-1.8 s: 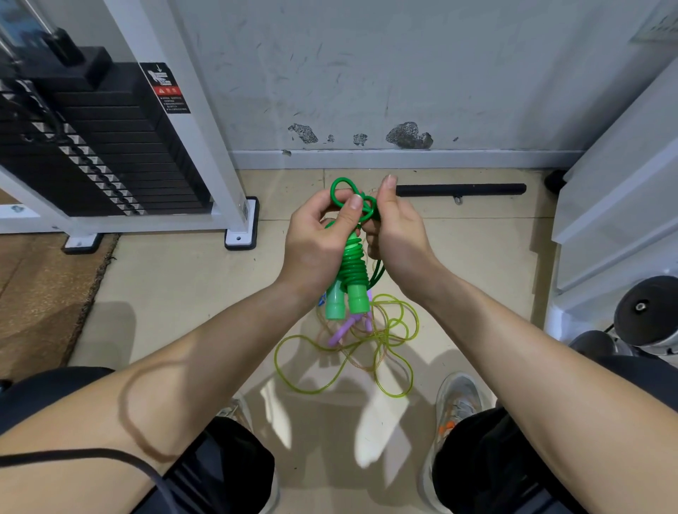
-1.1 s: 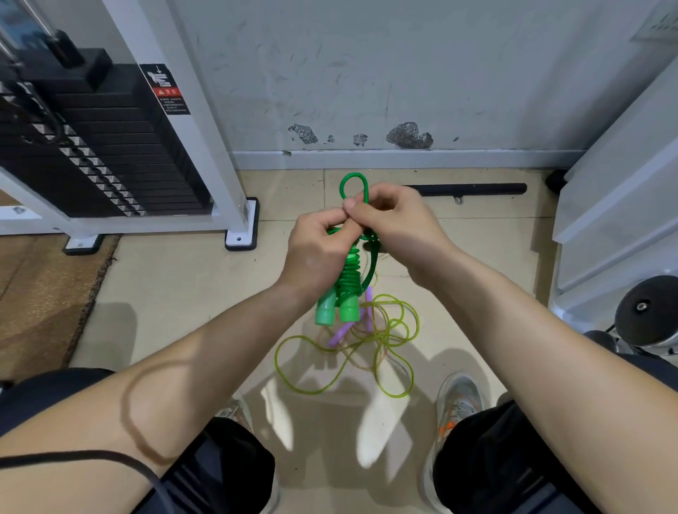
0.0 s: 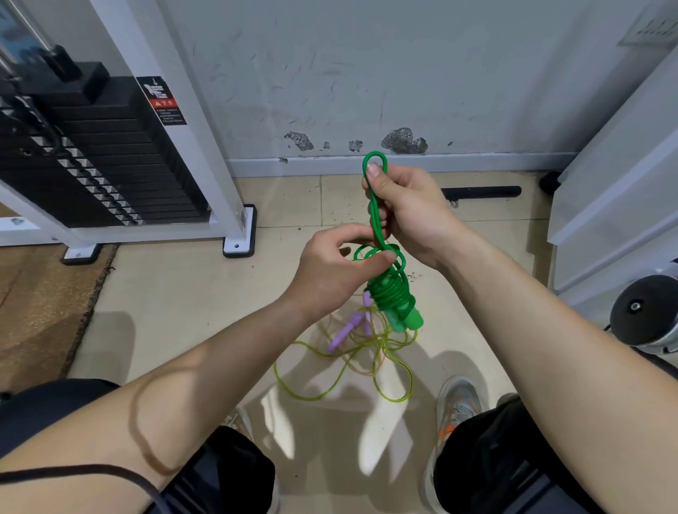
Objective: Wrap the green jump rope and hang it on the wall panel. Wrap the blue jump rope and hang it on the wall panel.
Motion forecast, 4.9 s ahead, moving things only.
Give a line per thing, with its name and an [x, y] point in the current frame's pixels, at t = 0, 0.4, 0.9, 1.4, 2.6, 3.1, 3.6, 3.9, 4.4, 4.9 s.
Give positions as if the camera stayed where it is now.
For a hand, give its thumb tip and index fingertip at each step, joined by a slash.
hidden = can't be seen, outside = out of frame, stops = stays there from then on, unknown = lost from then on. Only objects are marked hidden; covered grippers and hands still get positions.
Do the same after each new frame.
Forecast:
green jump rope: [389, 281] [350, 248] [336, 234] [342, 127] hidden hidden outside outside outside outside
left hand: [390, 249]/[389, 238] [375, 218]/[361, 209] [335, 181]/[332, 177] [327, 65]/[324, 57] unknown
right hand: [366, 167]/[363, 192] [353, 173]/[367, 193] [376, 163]/[370, 168] [357, 38]/[352, 46] unknown

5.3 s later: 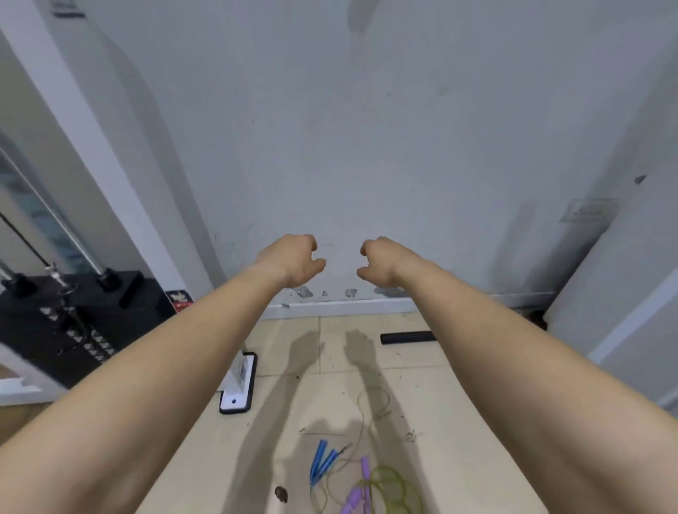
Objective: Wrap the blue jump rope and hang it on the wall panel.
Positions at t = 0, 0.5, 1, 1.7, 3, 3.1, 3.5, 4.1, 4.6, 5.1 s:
blue-handled jump rope with braided cord: [322, 461] [322, 461] [322, 461] [326, 460] [330, 434] [317, 419] [199, 358] [267, 466] [227, 445] [302, 433]
left hand: [321, 259]/[310, 247] [321, 425]/[307, 397] [324, 490]/[317, 477] [328, 472]/[313, 461] [346, 435]/[350, 446] [337, 411]/[341, 423] [222, 351]/[220, 363] [292, 454]/[265, 487] [247, 423]/[234, 455] [319, 423]/[313, 455]
right hand: [363, 267]/[368, 253] [384, 413]/[389, 381] [374, 482]/[378, 461] [360, 495]/[356, 495] [331, 409]/[336, 409] [325, 420]/[319, 418] [373, 477]/[388, 501] [411, 382]/[434, 391] [421, 398]/[436, 411] [342, 510]/[337, 446]

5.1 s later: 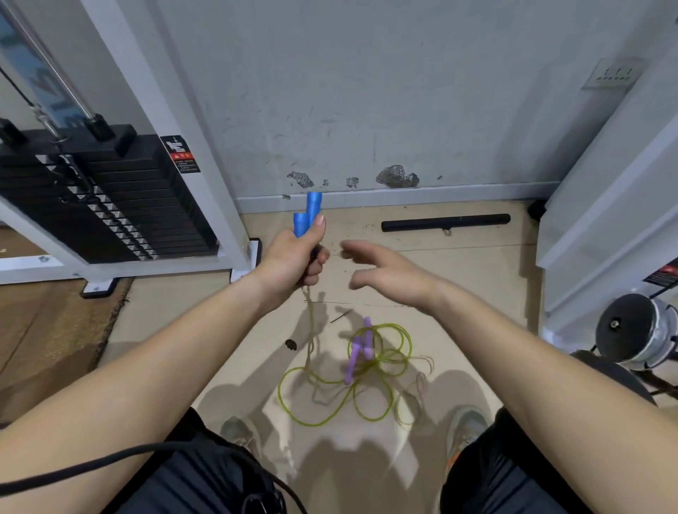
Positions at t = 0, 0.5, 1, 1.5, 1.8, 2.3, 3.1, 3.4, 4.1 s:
blue-handled jump rope with braided cord: [307, 219] [308, 223] [312, 234] [317, 238] [324, 268] [320, 287] [287, 275] [305, 285] [345, 312]
left hand: [323, 216]/[318, 241] [310, 198]/[321, 221] [305, 205]/[312, 220] [317, 222]/[307, 219] [339, 242]/[336, 251] [349, 266]/[351, 278] [315, 257]/[313, 258] [332, 272]/[339, 275] [350, 266]/[363, 284]
right hand: [345, 286]/[340, 250] [327, 237]/[327, 256] [344, 246]/[348, 256] [352, 245]/[349, 254] [352, 244]/[352, 250] [360, 257]/[364, 262] [395, 275]/[383, 262] [350, 253]/[346, 264] [352, 263]/[358, 258]

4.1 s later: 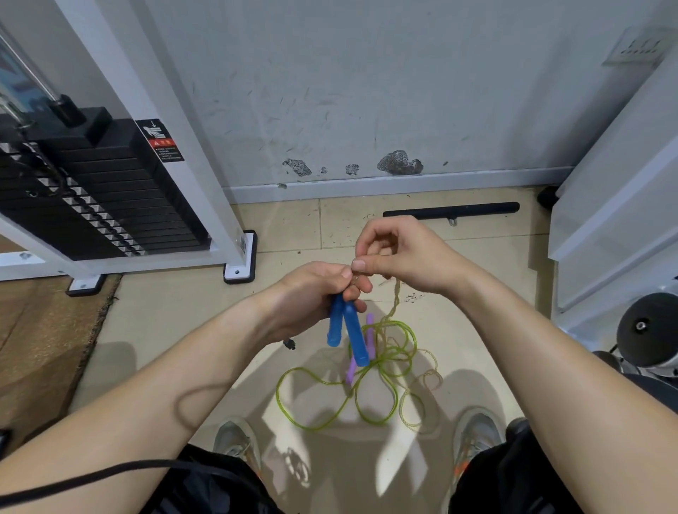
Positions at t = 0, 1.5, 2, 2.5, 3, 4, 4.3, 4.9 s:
blue-handled jump rope with braided cord: [346, 323] [333, 295] [342, 273] [356, 256] [352, 269] [353, 288] [349, 293] [357, 292]
left hand: [351, 270]/[367, 291] [316, 257]/[335, 257] [310, 242]/[325, 243] [319, 246]/[319, 233] [321, 257]/[323, 244] [340, 264]/[345, 241] [349, 270]/[343, 243] [350, 262]/[335, 243]
right hand: [354, 266]/[361, 261] [343, 276]/[340, 276] [326, 285]/[319, 300] [325, 274]/[331, 304] [357, 302]/[351, 309] [348, 265]/[367, 269] [349, 270]/[363, 269] [356, 266]/[352, 266]

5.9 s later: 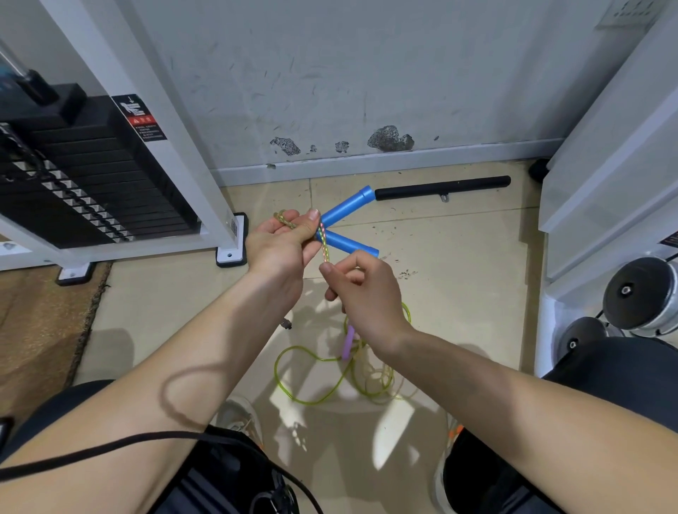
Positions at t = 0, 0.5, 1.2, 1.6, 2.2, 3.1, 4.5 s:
blue-handled jump rope with braided cord: [341, 226] [346, 235] [338, 266] [351, 238] [343, 229] [342, 274] [335, 229]
left hand: [317, 213]/[299, 215] [321, 221]/[308, 217] [327, 239]/[313, 220] [326, 232]/[307, 220] [314, 228]/[307, 225] [316, 240]/[309, 225] [319, 215]/[304, 226]
right hand: [323, 262]/[333, 279] [339, 266]/[343, 277] [345, 243]/[340, 249] [340, 252]/[338, 256] [336, 263]/[328, 279] [347, 255]/[337, 249] [331, 257]/[321, 253]

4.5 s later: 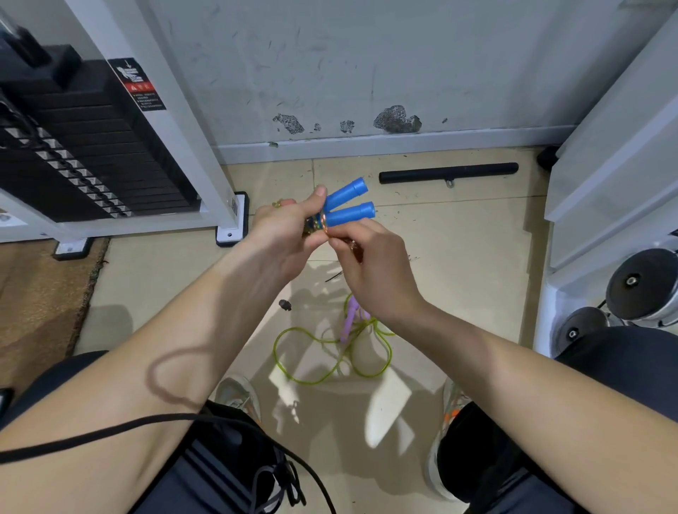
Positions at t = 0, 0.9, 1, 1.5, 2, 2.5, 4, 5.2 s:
blue-handled jump rope with braided cord: [341, 208] [355, 249] [353, 259] [344, 261] [345, 218] [342, 217] [345, 210] [331, 199]
left hand: [325, 192]/[309, 205] [347, 241]/[323, 225] [347, 249]/[326, 231] [340, 235]/[317, 209] [327, 211]/[301, 210] [325, 207]/[297, 209] [324, 197]/[298, 191] [319, 179]/[284, 158]
right hand: [337, 236]/[327, 232] [359, 253]/[368, 256] [364, 249]/[359, 251] [358, 234]/[347, 235] [344, 231]/[342, 230] [331, 248]/[325, 260] [339, 237]/[336, 260] [345, 244]/[334, 272]

